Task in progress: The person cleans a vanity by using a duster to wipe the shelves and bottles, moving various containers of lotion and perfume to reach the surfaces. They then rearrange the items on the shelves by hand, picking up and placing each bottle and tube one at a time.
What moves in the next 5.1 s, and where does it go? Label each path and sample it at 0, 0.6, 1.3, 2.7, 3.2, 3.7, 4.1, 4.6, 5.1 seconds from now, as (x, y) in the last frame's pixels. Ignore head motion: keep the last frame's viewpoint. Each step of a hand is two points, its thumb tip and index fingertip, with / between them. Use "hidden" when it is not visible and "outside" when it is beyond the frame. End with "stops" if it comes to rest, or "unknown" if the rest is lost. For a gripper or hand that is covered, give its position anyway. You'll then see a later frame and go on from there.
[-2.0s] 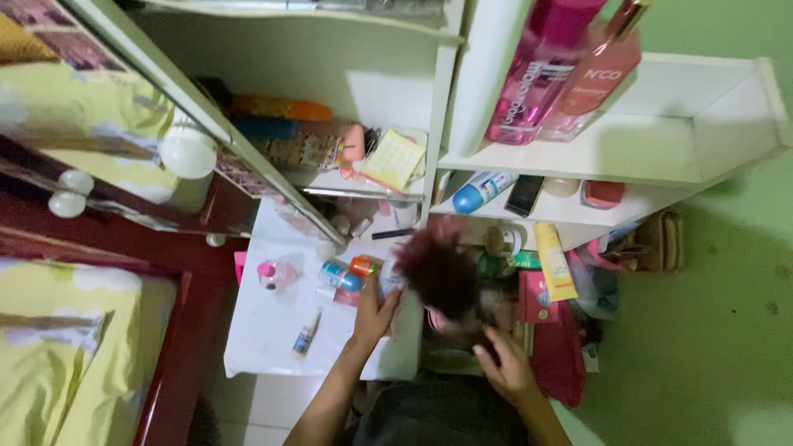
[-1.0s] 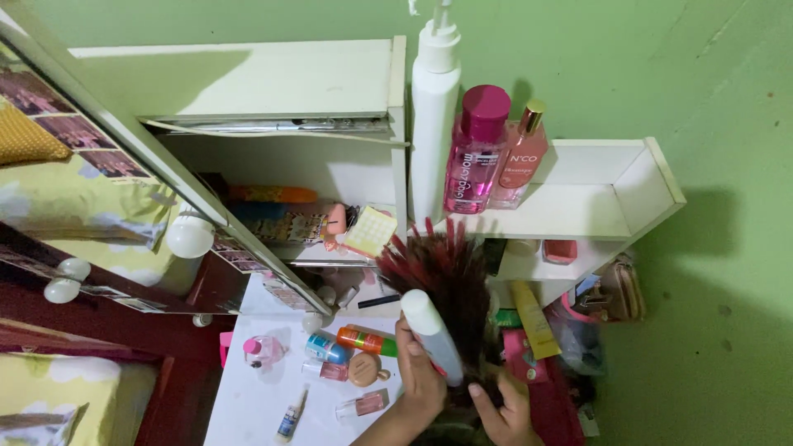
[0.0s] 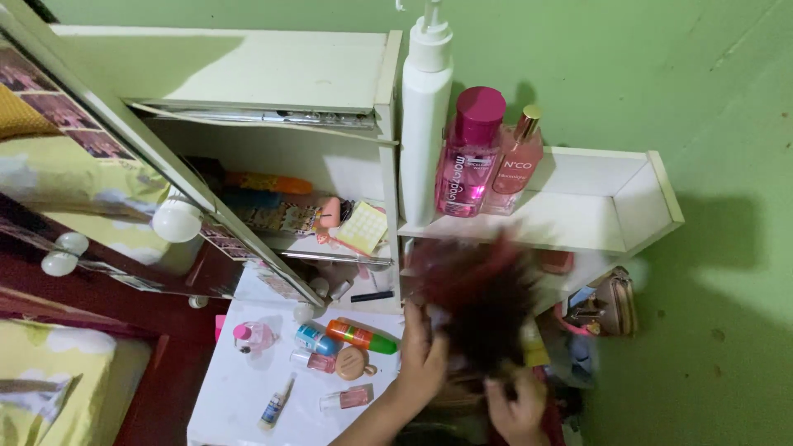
red and brown feather duster: (477, 304) (634, 273) (635, 251) (589, 244) (506, 305) (481, 304) (455, 307) (455, 318) (413, 336)
white rose water bottle: hidden (525, 224) (541, 181) (542, 169) stops
orange bottle with green cap: (361, 336) (361, 336) (361, 336) (361, 336) (361, 336) (361, 336) (365, 330) (375, 333) (360, 303)
left hand: (439, 318)/(419, 289) (525, 243)/(514, 208) (546, 214)/(520, 195) (539, 229)/(533, 199) (433, 316)/(431, 299) (361, 344)/(360, 339) (368, 340)/(373, 322) (364, 339)/(368, 322) (364, 308)/(365, 300)
right hand: (493, 376)/(502, 363) (581, 354)/(596, 336) (588, 338)/(606, 326) (580, 327)/(603, 318) (541, 373)/(548, 354) (515, 369)/(519, 351) (490, 371)/(499, 355) (486, 377)/(501, 357) (442, 389)/(450, 364)

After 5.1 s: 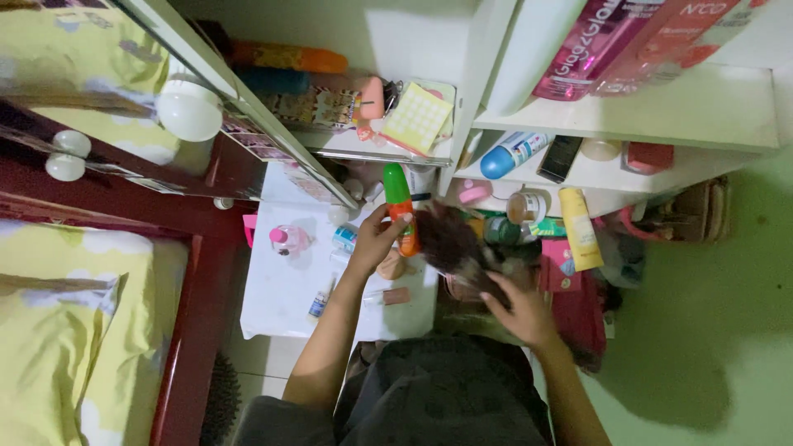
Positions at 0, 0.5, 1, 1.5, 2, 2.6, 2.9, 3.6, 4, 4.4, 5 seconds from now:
red and brown feather duster: (458, 248) (389, 217) (407, 243) stops
white rose water bottle: (722, 35) (722, 35) (722, 35) (733, 26) outside outside outside (780, 28) (757, 54) stops
orange bottle with green cap: (400, 211) (427, 229) (557, 221) (686, 131) (715, 70) (751, 18) stops
left hand: (408, 217)/(406, 208) (429, 244)/(427, 224) (563, 244)/(556, 183) (690, 172)/(682, 95) (684, 138)/(666, 75) (640, 151)/(653, 121) (635, 153)/(650, 118) (637, 157)/(645, 119) (560, 195)/(568, 173) (446, 267)/(444, 256) (419, 287)/(419, 271)
right hand: (484, 299)/(492, 275) (433, 276)/(430, 250) (601, 218)/(620, 189) (657, 90)/(773, 23) (700, 131)/outside (667, 110)/(710, 76) (664, 111)/(706, 79) (706, 97)/(784, 56) (693, 140)/(735, 122) (551, 247)/(553, 229) (465, 272)/(466, 241)

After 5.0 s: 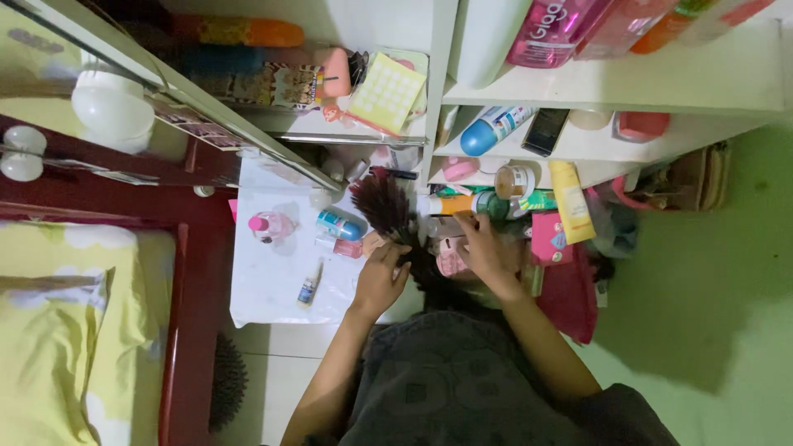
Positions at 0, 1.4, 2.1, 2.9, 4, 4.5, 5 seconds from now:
red and brown feather duster: (394, 221) (386, 217) (412, 236) (373, 229) (379, 237) stops
clear spray bottle with black nozzle: (444, 229) (378, 239) (366, 239) (401, 243) (629, 183) (778, 10) outside
left hand: (408, 265)/(408, 249) (380, 264)/(384, 227) (327, 230)/(371, 215) (383, 235)/(391, 214) (477, 271)/(462, 229) (480, 263)/(472, 231) (486, 275)/(482, 245)
right hand: (457, 245)/(457, 214) (416, 290)/(423, 273) (449, 283)/(454, 280) (439, 299)/(445, 273) (602, 203)/(634, 185) (714, 83)/outside (726, 81)/(782, 43)

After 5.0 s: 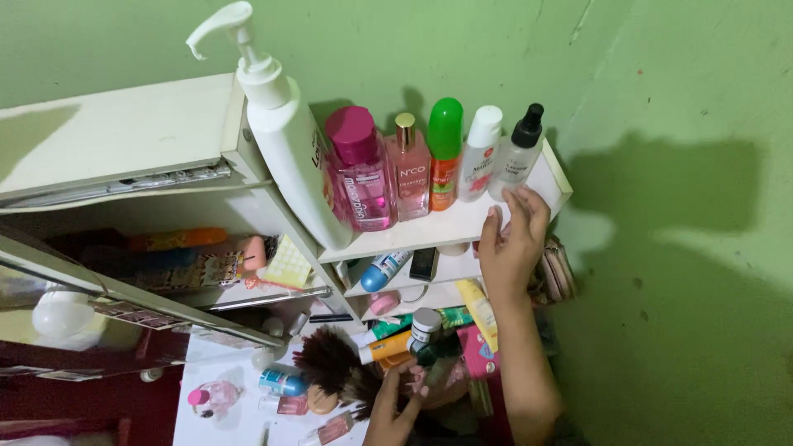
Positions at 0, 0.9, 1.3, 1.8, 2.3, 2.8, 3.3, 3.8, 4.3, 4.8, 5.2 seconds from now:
orange tube with white cap: (387, 348) (387, 348) (387, 348) (387, 348) (366, 374) (353, 383) (359, 367) (356, 366) (439, 324) (415, 315) (409, 315)
left hand: (423, 391)/(414, 362) (331, 405)/(278, 369) (286, 427)/(222, 399) outside/(230, 408) outside/(295, 418) (359, 404)/(357, 378) (378, 386)/(361, 360) (372, 378)/(354, 351) (432, 348)/(416, 312) (438, 326)/(416, 294) (434, 327)/(413, 301)
right hand: (495, 213)/(507, 190) (385, 360)/(399, 321) (363, 374)/(367, 336) (376, 374)/(366, 344) (360, 382)/(362, 361) (379, 397)/(387, 377) (388, 382)/(387, 352) (375, 386)/(378, 347) (436, 337)/(444, 310) (480, 227)/(508, 185) (460, 211)/(498, 171)

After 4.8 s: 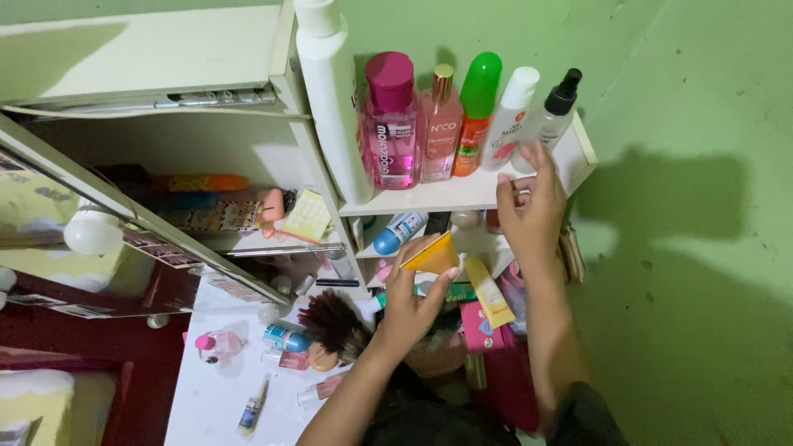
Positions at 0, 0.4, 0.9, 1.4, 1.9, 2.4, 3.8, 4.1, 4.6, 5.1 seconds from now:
white rose water bottle: (509, 120) (504, 118) (501, 130) (478, 145) stops
orange tube with white cap: (432, 256) (427, 257) (424, 257) (421, 253) (471, 228) (539, 170) (508, 99) (508, 99) hidden hidden
left hand: (454, 271)/(435, 238) (448, 273)/(430, 246) (447, 276)/(431, 250) (443, 275)/(428, 256) (469, 257)/(457, 221) (502, 233)/(496, 186) (507, 238)/(492, 186) (464, 251)/(455, 207) (381, 325)/(376, 307) (354, 339)/(351, 322)
right hand: (503, 182)/(536, 141) (483, 167)/(527, 127) (477, 178)/(516, 138) (450, 185)/(493, 163) (466, 264)/(472, 229) (499, 191)/(540, 177) (496, 165)/(507, 157) (495, 183)/(503, 175) (452, 309)/(452, 309) (462, 284)/(457, 292)

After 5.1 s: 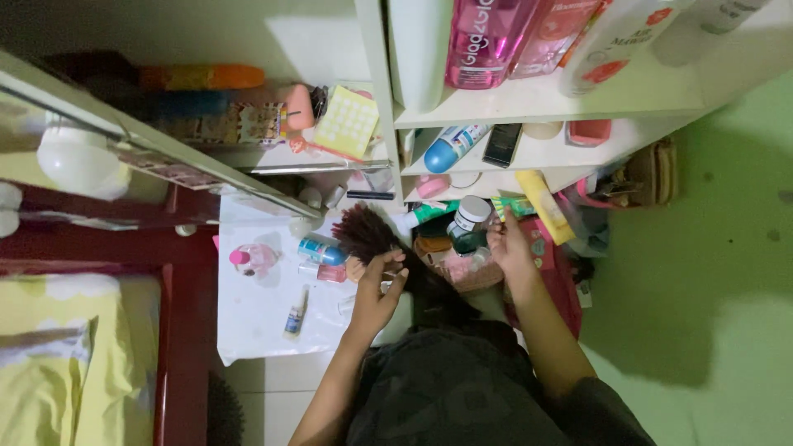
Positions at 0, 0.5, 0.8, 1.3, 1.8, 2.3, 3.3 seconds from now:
red and brown feather duster: (377, 243) (377, 243) (377, 243) (377, 243) (377, 243) (377, 243) (390, 260)
green and yellow striped tube: (513, 207) (410, 270) (373, 297) (349, 285) (353, 275) (347, 293) (347, 293)
green tube with white cap: (428, 213) (428, 213) (428, 213) (428, 213) (439, 213) (383, 264) hidden
left hand: (405, 273)/(400, 255) (420, 277)/(411, 239) (400, 299)/(381, 268) (361, 302)/(341, 282) (364, 291)/(339, 261) (406, 279)/(397, 267) (341, 265)/(350, 249)
right hand: (510, 206)/(503, 214) (423, 292)/(417, 306) (392, 320)/(394, 343) (423, 213)/(423, 217) (435, 203)/(435, 219) (407, 300)/(411, 279) (470, 296)/(465, 278)

